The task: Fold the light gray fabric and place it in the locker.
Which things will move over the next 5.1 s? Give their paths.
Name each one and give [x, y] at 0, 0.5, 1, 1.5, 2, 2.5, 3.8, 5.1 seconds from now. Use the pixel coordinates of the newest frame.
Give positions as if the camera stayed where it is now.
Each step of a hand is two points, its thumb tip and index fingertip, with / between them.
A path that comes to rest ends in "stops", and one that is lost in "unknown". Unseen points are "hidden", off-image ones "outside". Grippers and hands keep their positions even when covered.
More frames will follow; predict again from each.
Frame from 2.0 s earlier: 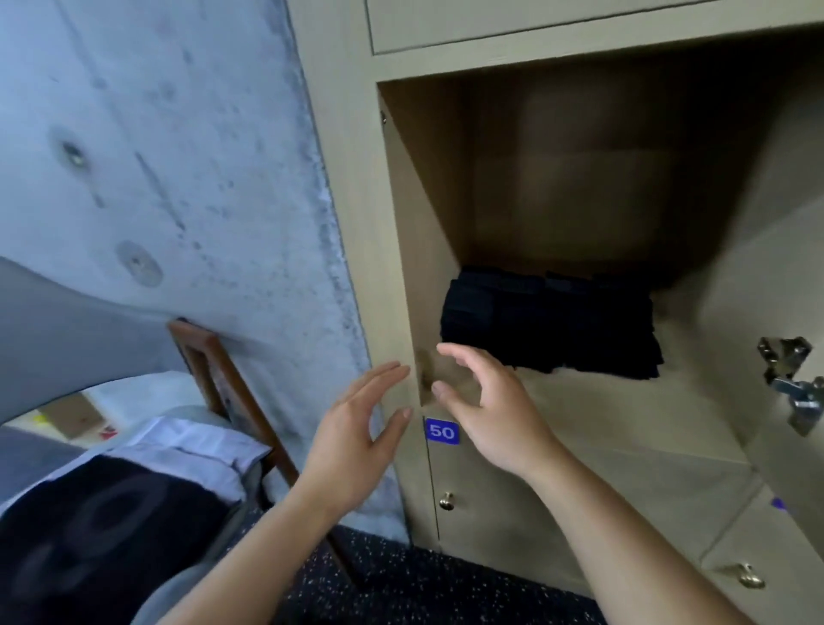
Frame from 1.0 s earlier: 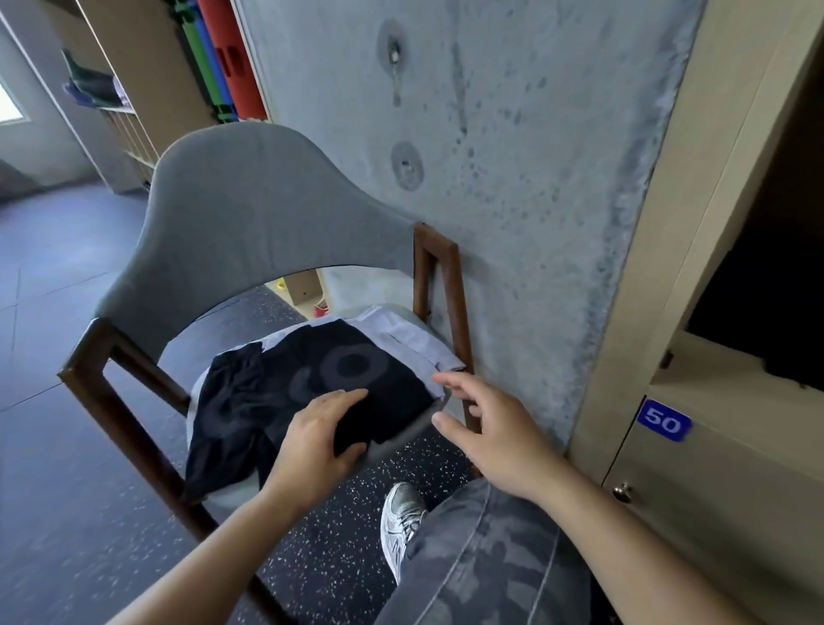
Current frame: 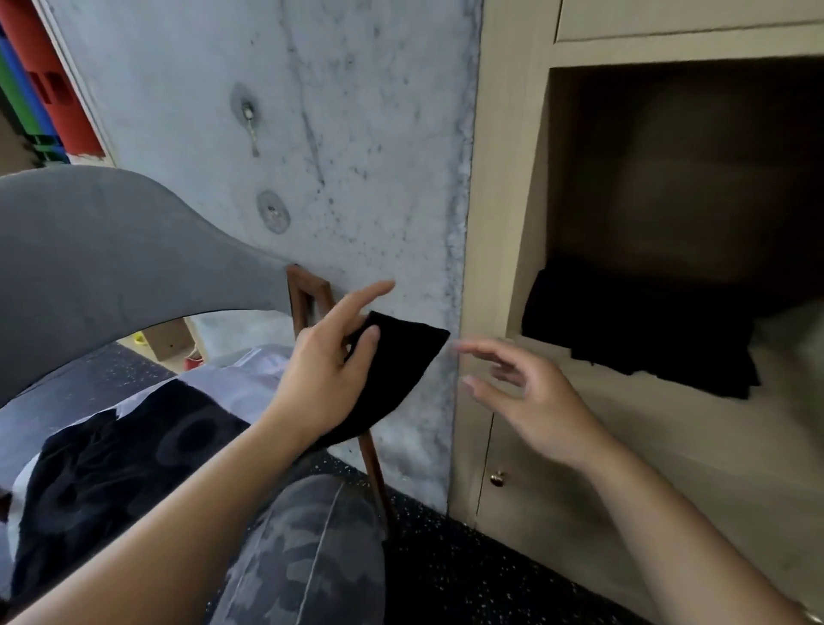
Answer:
black fabric sleeve: [389, 370] [568, 396] [591, 416] [567, 427] [577, 408] [588, 398] [580, 404] [596, 418]
left hand: [370, 330]/[388, 287] [556, 334]/[593, 316] [562, 354]/[592, 338] [559, 376]/[577, 358] [559, 361]/[580, 322] [571, 384]/[596, 366] [550, 374]/[565, 340] [573, 370]/[579, 361]
right hand: [462, 379]/[450, 348] [630, 400]/[618, 376] [647, 391]/[632, 371] [604, 389]/[596, 361] [616, 366]/[612, 335] [642, 373]/[646, 329] [627, 383]/[618, 362] [645, 375]/[627, 365]

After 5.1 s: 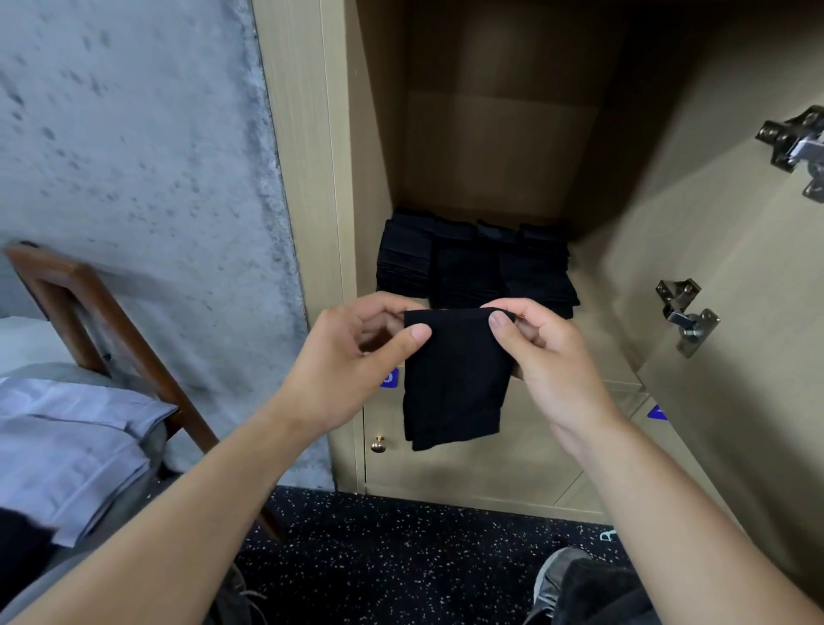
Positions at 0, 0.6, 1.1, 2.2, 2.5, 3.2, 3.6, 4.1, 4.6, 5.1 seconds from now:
black fabric sleeve: [455, 376] [425, 336] [426, 331] [471, 278] [472, 284] [469, 279] [469, 279] [469, 279] hidden hidden
left hand: [425, 331]/[431, 319] [398, 329]/[383, 262] [415, 360]/[416, 296] [457, 277]/[452, 239] [455, 276]/[451, 244] [483, 284]/[478, 260] [453, 313]/[445, 278] [263, 394]/[258, 347] outside outside
right hand: [494, 319]/[477, 312] [460, 341]/[460, 283] [464, 349]/[464, 300] [505, 292]/[503, 280] [502, 295]/[500, 286] [511, 309]/[509, 299] [479, 303]/[476, 290] [327, 382]/[319, 339] [176, 476]/[154, 423] [114, 537]/[77, 491]

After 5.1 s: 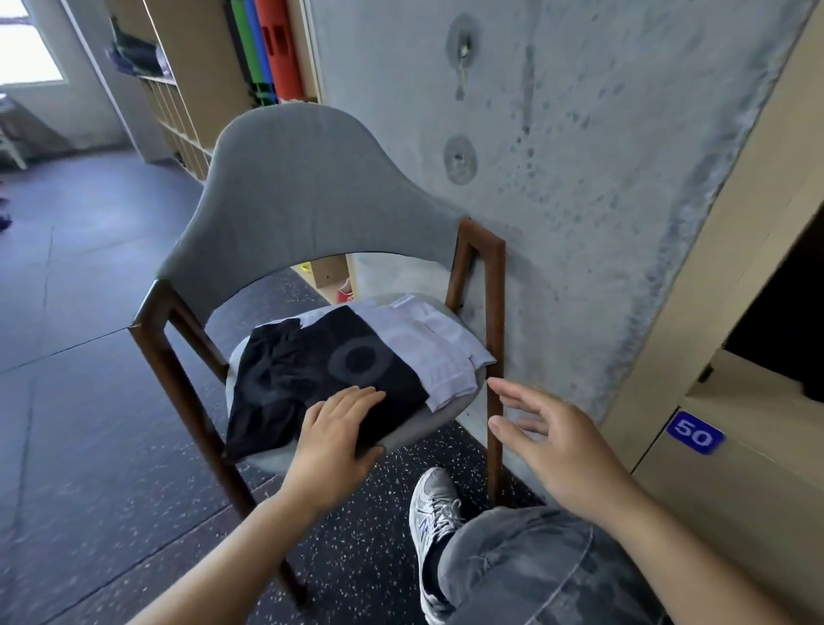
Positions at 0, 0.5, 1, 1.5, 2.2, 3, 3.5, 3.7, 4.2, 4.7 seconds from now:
black fabric sleeve: [360, 365] [359, 361] [474, 310] [764, 427] outside [795, 475] [800, 475] [799, 467] [806, 459] [804, 462]
left hand: [384, 450]/[382, 392] [374, 402]/[386, 384] [481, 288]/[499, 284] [799, 345]/outside outside [751, 432]/[799, 387] [762, 430]/[804, 406] [771, 430]/[806, 407] [768, 421]/[795, 400] [772, 398]/[796, 395]
right hand: [489, 421]/[488, 380] [507, 419]/[505, 374] [609, 398]/[595, 349] outside outside outside outside outside outside outside

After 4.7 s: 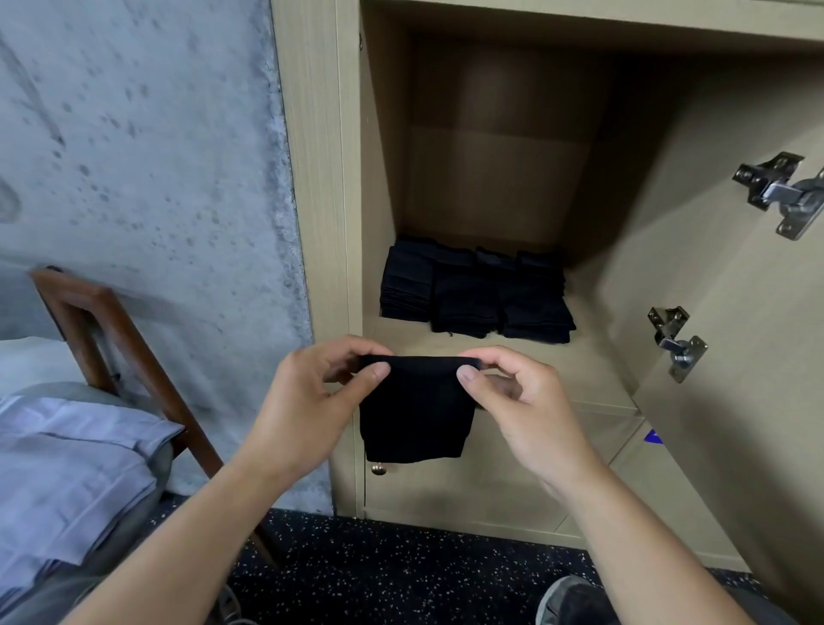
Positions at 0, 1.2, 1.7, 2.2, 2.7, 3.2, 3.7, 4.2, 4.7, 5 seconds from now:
black fabric sleeve: [416, 408] [420, 382] [457, 369] [499, 308] [492, 290] [479, 298] [475, 300] [475, 300] [475, 300] hidden
left hand: [384, 368]/[395, 358] [399, 395]/[411, 332] [429, 388]/[441, 328] [469, 321]/[482, 273] [469, 280]/[479, 248] [453, 289]/[457, 257] [466, 302]/[467, 281] [449, 315]/[452, 276] [296, 386]/[297, 340] [133, 486]/[133, 428]
right hand: [461, 369]/[455, 358] [446, 394]/[439, 335] [471, 380]/[476, 322] [525, 323]/[528, 289] [516, 300]/[515, 283] [499, 307]/[501, 294] [497, 313]/[501, 296] [474, 308]/[483, 279] [328, 376]/[327, 324] [204, 448]/[197, 386]

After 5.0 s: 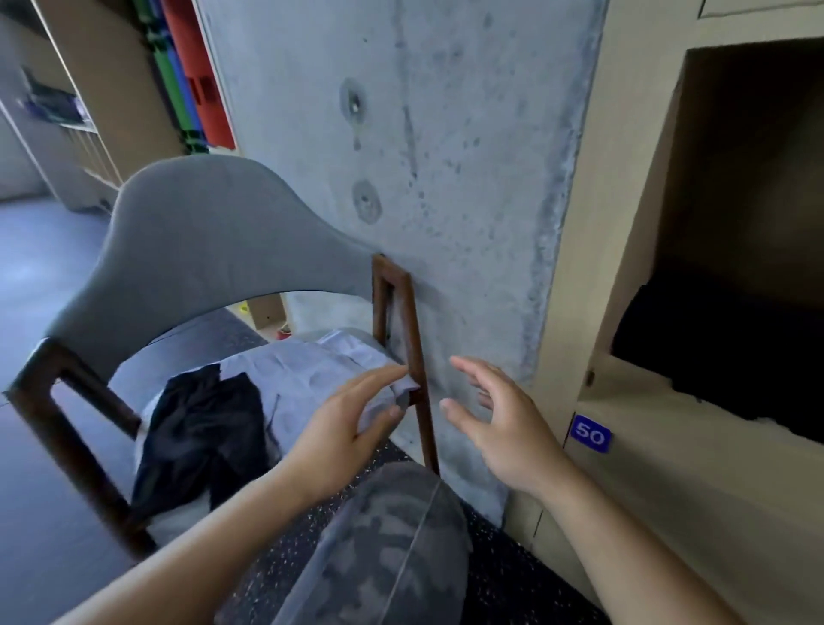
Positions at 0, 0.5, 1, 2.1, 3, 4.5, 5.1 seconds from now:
black fabric sleeve: [234, 432] [234, 432] [234, 432] [441, 387] [632, 415] [628, 426] [631, 423]
left hand: [396, 406]/[404, 369] [267, 463]/[269, 420] [259, 506]/[253, 452] [438, 353]/[453, 337] [616, 386]/[621, 344] [603, 378]/[609, 380] [599, 363]/[614, 375]
right hand: [442, 400]/[447, 356] [356, 454]/[354, 403] [338, 479]/[333, 422] [489, 437]/[489, 378] [675, 426]/[666, 393] [700, 414]/[701, 405] [732, 399]/[699, 421]

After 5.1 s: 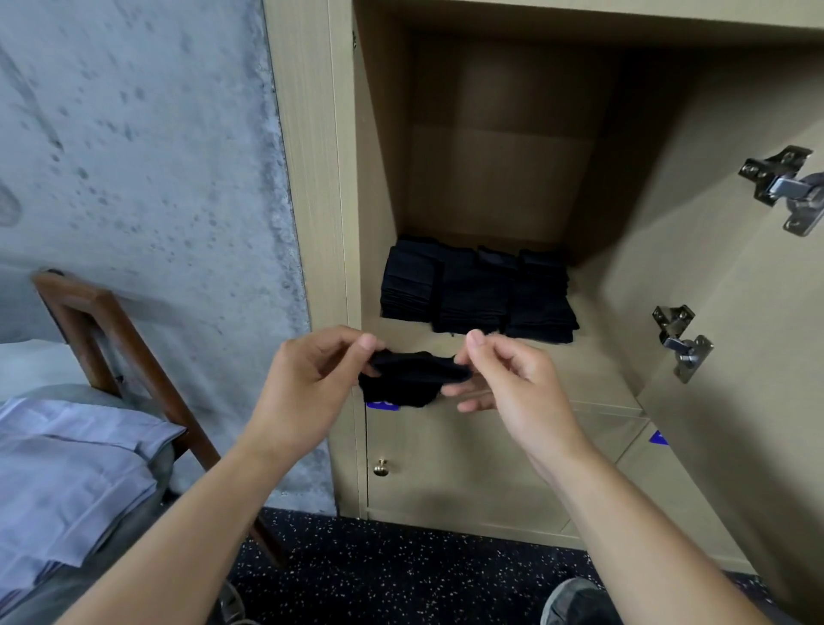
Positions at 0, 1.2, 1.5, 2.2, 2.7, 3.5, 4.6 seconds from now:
black fabric sleeve: [412, 379] [409, 391] [413, 394] [416, 399] [415, 390] [424, 398] [441, 366]
left hand: [368, 339]/[384, 346] [380, 357]/[385, 345] [388, 378]/[401, 329] [385, 362]/[393, 322] [381, 366]/[387, 334] [378, 348]/[386, 335] [398, 382]/[416, 307]
right hand: [472, 337]/[456, 364] [445, 364]/[438, 352] [444, 362]/[431, 341] [449, 356]/[436, 334] [447, 372]/[447, 330] [456, 352]/[454, 346] [487, 349]/[496, 312]

